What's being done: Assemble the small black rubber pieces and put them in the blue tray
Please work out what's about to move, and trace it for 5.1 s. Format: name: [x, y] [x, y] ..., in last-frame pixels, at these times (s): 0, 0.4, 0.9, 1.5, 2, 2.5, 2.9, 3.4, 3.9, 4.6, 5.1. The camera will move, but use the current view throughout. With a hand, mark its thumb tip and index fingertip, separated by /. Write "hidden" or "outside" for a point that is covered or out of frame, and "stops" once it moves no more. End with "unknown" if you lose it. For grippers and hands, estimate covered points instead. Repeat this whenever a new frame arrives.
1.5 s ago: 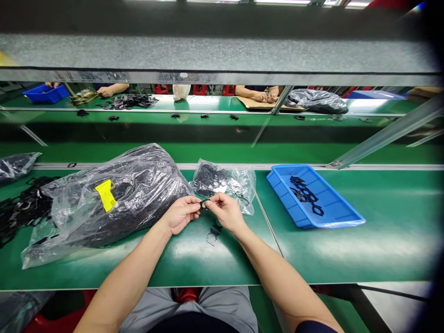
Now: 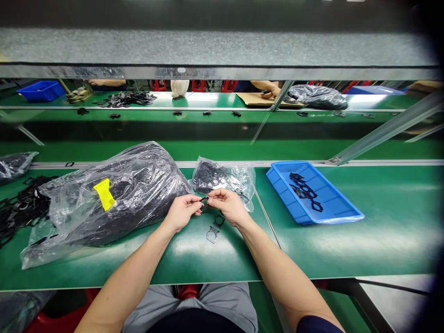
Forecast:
right hand: [207, 201]/[209, 196] [207, 200]/[210, 197] [207, 200]/[212, 196] [206, 203]/[209, 196] [207, 200]/[210, 194] [207, 200]/[210, 194] [208, 204]/[203, 205] [204, 200]/[205, 195] [204, 205]/[205, 201] stops

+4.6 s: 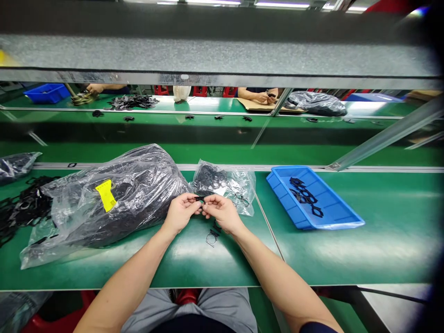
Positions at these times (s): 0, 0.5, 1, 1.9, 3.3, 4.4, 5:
left hand: [202, 203]/[199, 197] [202, 205]/[202, 202] [202, 206]/[203, 204] [204, 208]/[207, 206] [199, 204]/[199, 205] stops

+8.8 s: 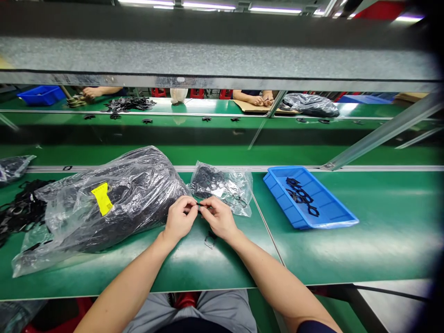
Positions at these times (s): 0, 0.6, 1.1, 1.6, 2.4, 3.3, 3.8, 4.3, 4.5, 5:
black rubber ring frame: [213, 234] [213, 234] [213, 234] [213, 234] [213, 234] [213, 234] [208, 227] [206, 213] [206, 211] [200, 204]
thin black rubber seal: hidden hidden hidden hidden hidden hidden [221, 198] [226, 190] [227, 188] [213, 198]
left hand: [196, 206]/[197, 207] [196, 203]/[195, 200] [199, 205]/[198, 202] [200, 204]/[197, 201] [203, 206]/[198, 205] [211, 234]/[216, 228] [208, 228]/[208, 227] [207, 212]/[202, 210] [206, 211]/[201, 208] [202, 206]/[196, 202]
right hand: [201, 208]/[199, 206] [201, 208]/[198, 205] [200, 208]/[198, 206] [201, 206]/[203, 203] [203, 207]/[208, 206] [232, 191]/[231, 191] [223, 200]/[221, 199] [230, 192]/[229, 193] [229, 187]/[229, 188] [213, 196]/[217, 195]

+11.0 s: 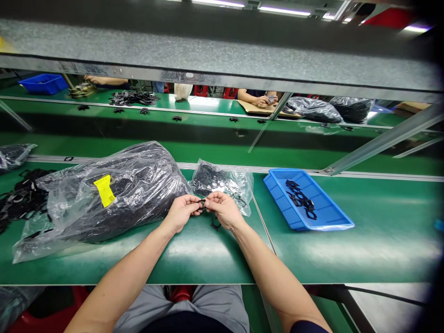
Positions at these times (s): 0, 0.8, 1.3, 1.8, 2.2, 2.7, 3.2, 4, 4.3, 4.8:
left hand: [205, 205]/[202, 202] [205, 206]/[203, 203] [204, 208]/[203, 205] [204, 204]/[203, 200] [202, 204]/[202, 198] [202, 202]/[200, 198] [203, 205]/[202, 200] [200, 199]/[197, 194] [200, 198]/[199, 197] [201, 202]/[201, 196]

